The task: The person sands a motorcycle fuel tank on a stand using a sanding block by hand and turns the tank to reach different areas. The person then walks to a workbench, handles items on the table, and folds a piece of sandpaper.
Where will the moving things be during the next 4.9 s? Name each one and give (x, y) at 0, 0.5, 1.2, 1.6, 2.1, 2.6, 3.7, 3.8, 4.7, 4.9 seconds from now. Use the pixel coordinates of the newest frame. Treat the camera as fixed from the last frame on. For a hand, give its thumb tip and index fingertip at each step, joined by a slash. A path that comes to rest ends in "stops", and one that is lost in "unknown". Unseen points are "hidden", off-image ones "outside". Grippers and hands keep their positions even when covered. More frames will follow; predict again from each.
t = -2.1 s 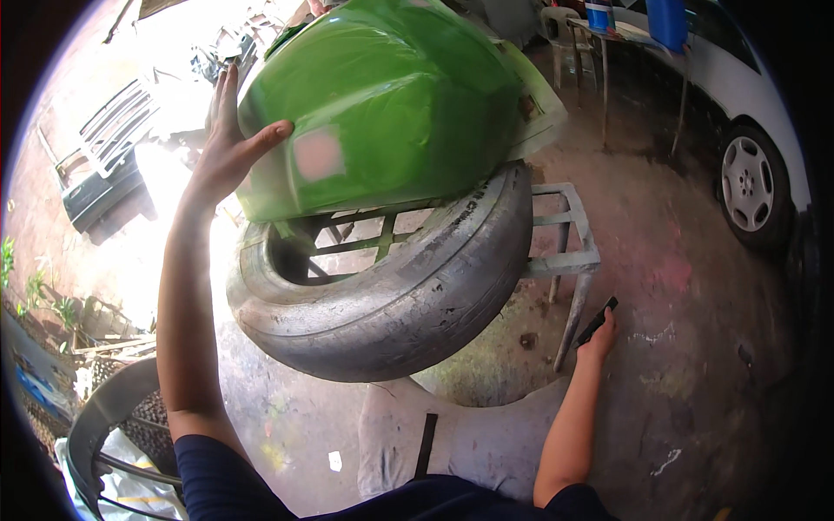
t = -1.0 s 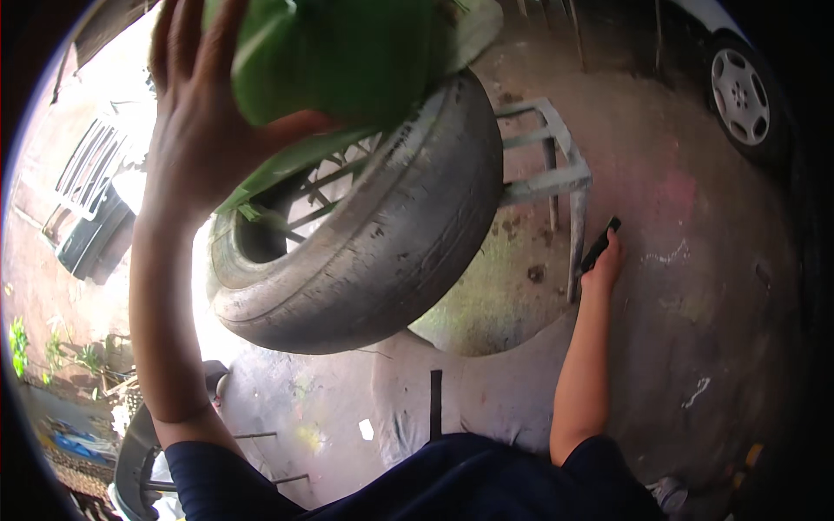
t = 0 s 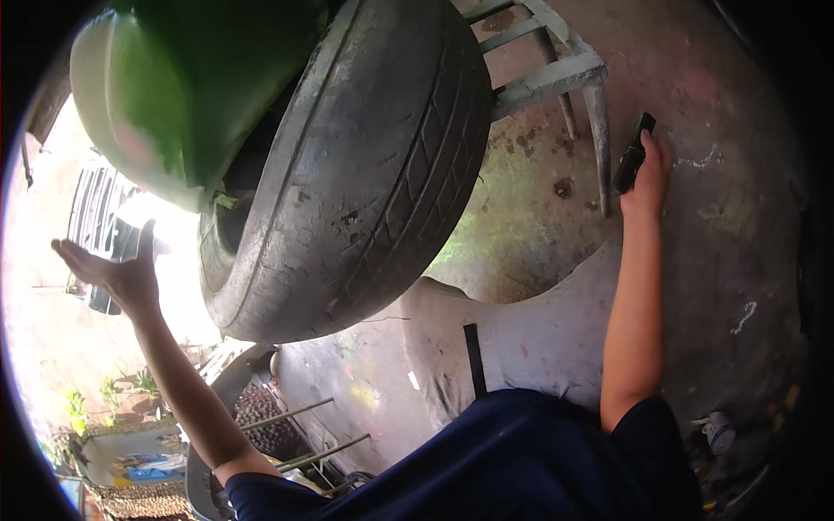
green motorcycle fuel tank: (189, 91) (189, 91) (189, 91) (189, 91) (219, 90) (202, 80) (174, 69) (129, 73) (177, 65) (174, 67)
black sanding block: (633, 154) (627, 167) (658, 239) hidden hidden hidden hidden hidden hidden hidden
right hand: (646, 130)/(651, 133) (641, 145)/(631, 150) (689, 174)/(641, 155) unknown

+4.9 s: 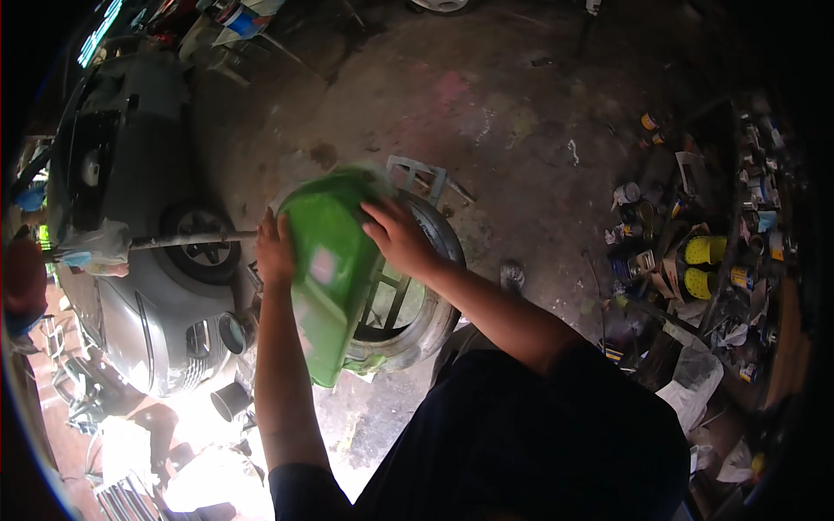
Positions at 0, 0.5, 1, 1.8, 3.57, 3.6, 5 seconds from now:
green motorcycle fuel tank: (328, 267) (340, 250) (326, 257) (335, 258) stops
black sanding block: (371, 215) (350, 169) (333, 193) (332, 183) (380, 225) (379, 222) (388, 220)
left hand: (285, 218)/(272, 207) (295, 203)/(280, 204) (295, 207)/(278, 209) stops
right hand: (366, 225)/(364, 202) (351, 199)/(344, 177) (345, 205)/(332, 185) (341, 205)/(330, 183) (375, 234)/(371, 211) (374, 226)/(371, 203) (379, 229)/(383, 204)

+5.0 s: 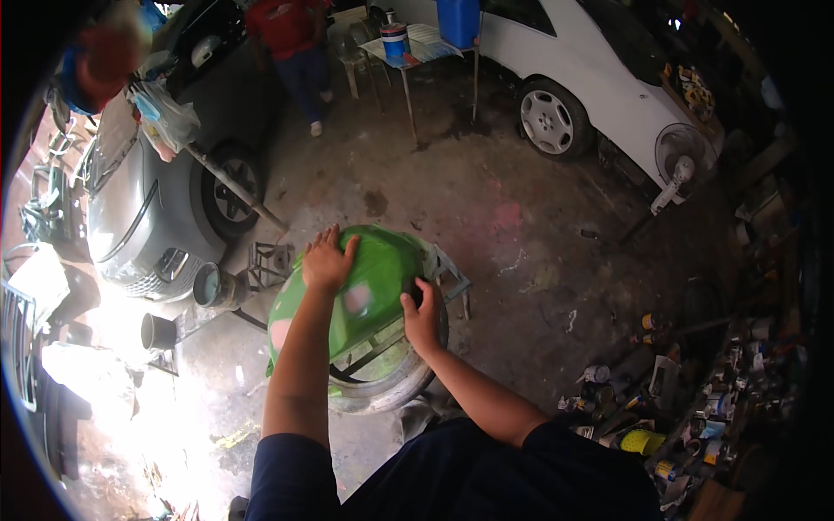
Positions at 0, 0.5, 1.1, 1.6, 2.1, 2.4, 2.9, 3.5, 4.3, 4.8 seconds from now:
black sanding block: (414, 293) (430, 268) (411, 300) (416, 290) (404, 260) (406, 297) (417, 286) (425, 264) (413, 256) (395, 288)
right hand: (404, 295)/(418, 279) (417, 272)/(428, 261) (406, 300)/(415, 280) (406, 295)/(413, 276) (402, 274)/(407, 253) (399, 305)/(403, 284) (408, 289)/(415, 271) (415, 269)/(422, 256) (405, 263)/(414, 251) (391, 288)/(398, 272)

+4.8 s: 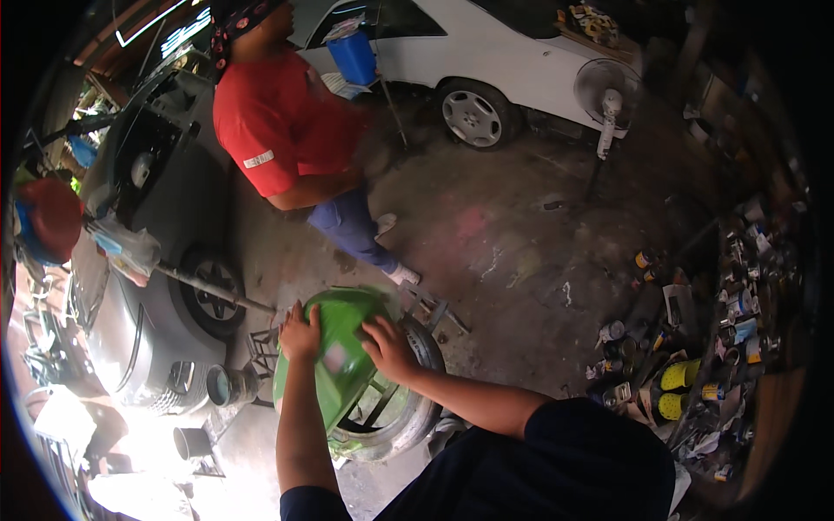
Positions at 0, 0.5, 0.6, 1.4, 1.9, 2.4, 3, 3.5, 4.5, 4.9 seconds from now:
green motorcycle fuel tank: (334, 357) (335, 354) (335, 354) (341, 354) (364, 367) (361, 377) (324, 339) (324, 339) (324, 339) hidden
black sanding block: (369, 335) (376, 336) (374, 328) (467, 362) (561, 419) (563, 399) (592, 411) (590, 417) (628, 359) (628, 306)
left hand: (316, 308)/(296, 301) (317, 306)/(298, 300) (317, 306)/(297, 299) (325, 304)/(304, 294) (359, 334)/(333, 315) (357, 359)/(337, 337) (459, 451)/(449, 447) (493, 430)/(485, 432) (524, 339)/(519, 355) (620, 326)/(626, 316)
right hand: (365, 336)/(366, 320) (373, 341)/(375, 322) (371, 335)/(373, 315) (458, 372)/(466, 355) (555, 423)/(568, 414) (554, 408)/(570, 390) (588, 418)/(596, 407) (587, 433)/(590, 434) (619, 362)/(626, 355) (629, 311)/(634, 304)

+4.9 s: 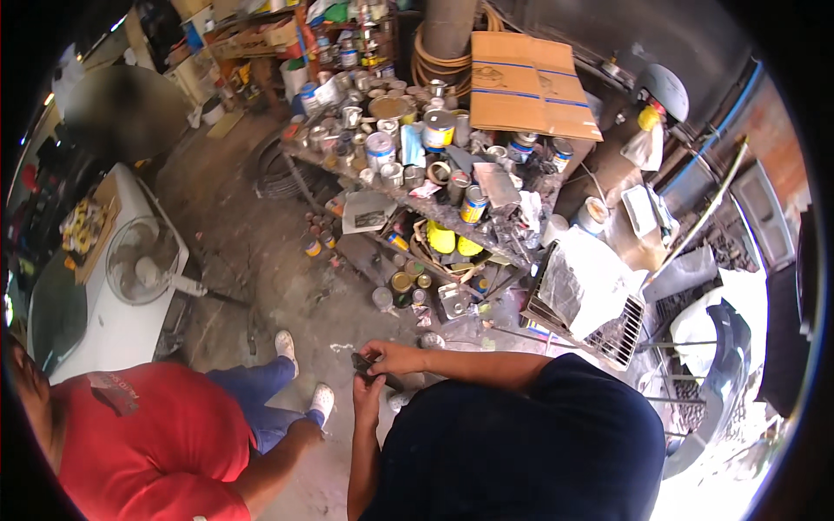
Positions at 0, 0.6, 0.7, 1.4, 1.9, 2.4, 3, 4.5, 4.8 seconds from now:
black sanding block: (364, 366) (354, 416) (353, 410) (342, 367) (357, 385) (360, 385) (352, 367) (396, 413) (421, 427)
pinkish sandpaper sheet: (495, 184) (495, 184) (495, 184) (495, 165) (497, 183) stops
left hand: (386, 379)/(374, 362) (282, 368)/(279, 363) (274, 360)/(270, 356) (322, 336)/(320, 335) (370, 386)/(359, 392) (359, 359)/(353, 358) (349, 320)/(345, 323) (412, 407)/(411, 416) (427, 417)/(429, 429)
right hand: (370, 373)/(361, 355) (431, 240)/(433, 230) (441, 224)/(444, 215) (475, 171)/(478, 163) (465, 165)/(464, 153) (488, 153)/(487, 150) (434, 140)/(442, 113) (369, 139)/(366, 137) (374, 141)/(374, 143)

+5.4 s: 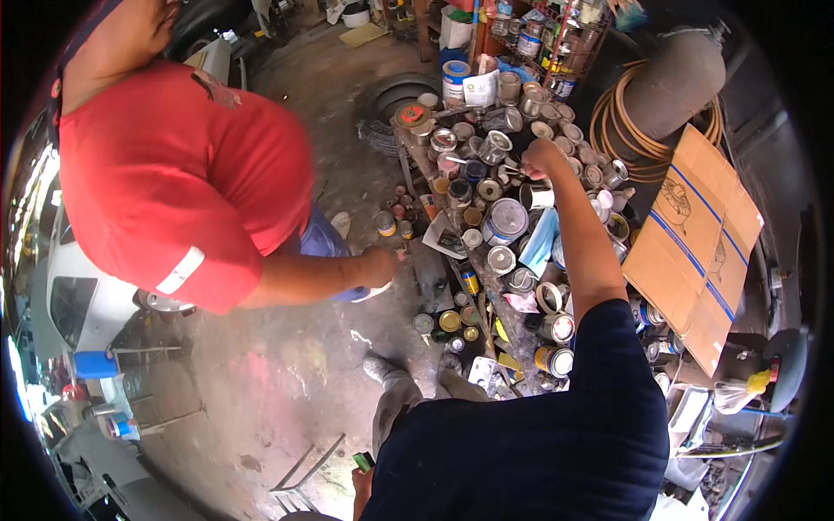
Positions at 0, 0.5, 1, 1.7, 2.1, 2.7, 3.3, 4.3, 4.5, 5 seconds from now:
black sanding block: (364, 461) (357, 442) (360, 415) (356, 422) (357, 424) (356, 429) (356, 431) (358, 433) (348, 418) hidden
metal spray gun: (519, 171) (567, 125) (694, 226) (718, 211) (722, 135) (714, 129) (637, 242) hidden hidden hidden
left hand: (379, 464)/(369, 468) (372, 444)/(360, 445) (385, 397)/(372, 395) (386, 392)/(375, 392) (382, 390)/(372, 391) (376, 398)/(369, 400) (367, 420)/(361, 425) (369, 436)/(364, 443) (359, 415)/(348, 420) (300, 42)/(253, 22)
right hand: (528, 158)/(526, 162) (589, 114)/(582, 118) (734, 205)/(725, 182) (768, 187)/(763, 173) (769, 138)/(767, 123) (752, 142)/(751, 130) (662, 249)/(655, 233) (558, 271)/(557, 266) (551, 275)/(553, 262) (487, 300)/(480, 294)

